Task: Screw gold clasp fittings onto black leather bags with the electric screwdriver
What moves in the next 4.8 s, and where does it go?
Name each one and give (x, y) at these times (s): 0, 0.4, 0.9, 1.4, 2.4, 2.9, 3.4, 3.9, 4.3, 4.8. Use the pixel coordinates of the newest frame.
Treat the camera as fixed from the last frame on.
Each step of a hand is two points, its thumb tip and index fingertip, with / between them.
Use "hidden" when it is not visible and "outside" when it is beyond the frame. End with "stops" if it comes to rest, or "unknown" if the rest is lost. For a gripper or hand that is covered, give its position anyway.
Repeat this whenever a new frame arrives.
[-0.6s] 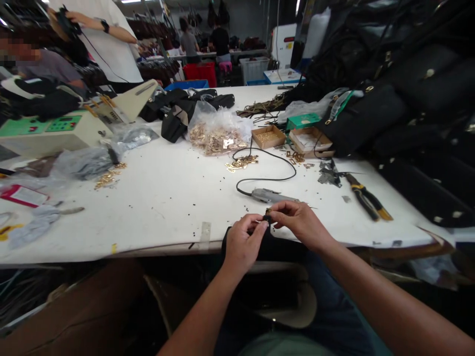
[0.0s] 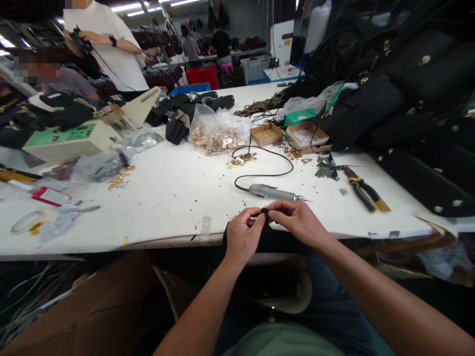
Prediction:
black leather bag: (269, 261) (269, 260) (268, 261) (269, 258) (274, 283) (271, 261) stops
gold clasp fitting: (266, 211) (265, 209) (266, 214) (267, 217) (268, 236) (264, 218) stops
left hand: (264, 215)/(264, 213) (264, 213)/(265, 211) (264, 214)/(266, 214) (265, 214)/(267, 217) (269, 248)/(269, 248) (262, 234)/(265, 229) (264, 237)/(266, 230) stops
right hand: (269, 213)/(266, 215) (268, 211)/(266, 215) (270, 213)/(266, 217) (270, 214)/(268, 219) (269, 229)/(270, 236) (263, 214)/(265, 218) (264, 214)/(265, 219) (266, 212)/(266, 218) (267, 211)/(265, 213) (265, 219)/(265, 215)

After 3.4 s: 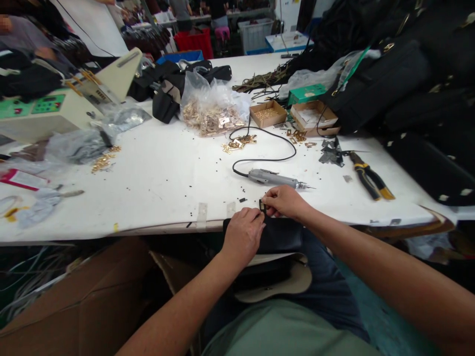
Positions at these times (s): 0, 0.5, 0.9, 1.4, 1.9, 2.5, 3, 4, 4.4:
black leather bag: (270, 247) (270, 247) (270, 247) (269, 247) (269, 246) (269, 247) (269, 246) (269, 240) (272, 231)
right hand: (263, 201)/(264, 206) (266, 199)/(265, 205) (267, 197)/(264, 200) (264, 207)/(264, 202) (267, 207)/(265, 202) (269, 208)/(265, 203) (269, 209)/(264, 203) (269, 204)/(264, 198) (313, 147)/(308, 147)

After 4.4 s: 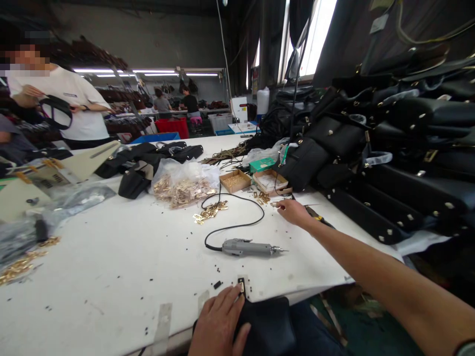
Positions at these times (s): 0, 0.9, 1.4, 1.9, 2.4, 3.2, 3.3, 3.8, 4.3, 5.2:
black leather bag: (260, 329) outside outside outside outside outside (255, 355) (254, 355) outside (256, 344)
gold clasp cover plate: (275, 205) (262, 261) (244, 275) (241, 287) (244, 291) (245, 287) (244, 285) (243, 284) stops
left hand: (240, 320)/(246, 298) (243, 318)/(249, 302) (244, 316)/(249, 303) (244, 314)/(249, 302) (243, 314)/(249, 300) (245, 312)/(250, 296) (244, 311)/(250, 294) (244, 312)/(249, 293) (244, 312)/(249, 293) (247, 319)/(250, 293)
right hand: (279, 210)/(275, 209) (263, 262)/(261, 263) (245, 280)/(243, 273) (242, 278)/(241, 282) (242, 280)/(242, 283) (246, 276)/(245, 281) (246, 276)/(244, 281) (247, 280)/(245, 283) (248, 279)/(245, 282) (248, 253)/(246, 242)

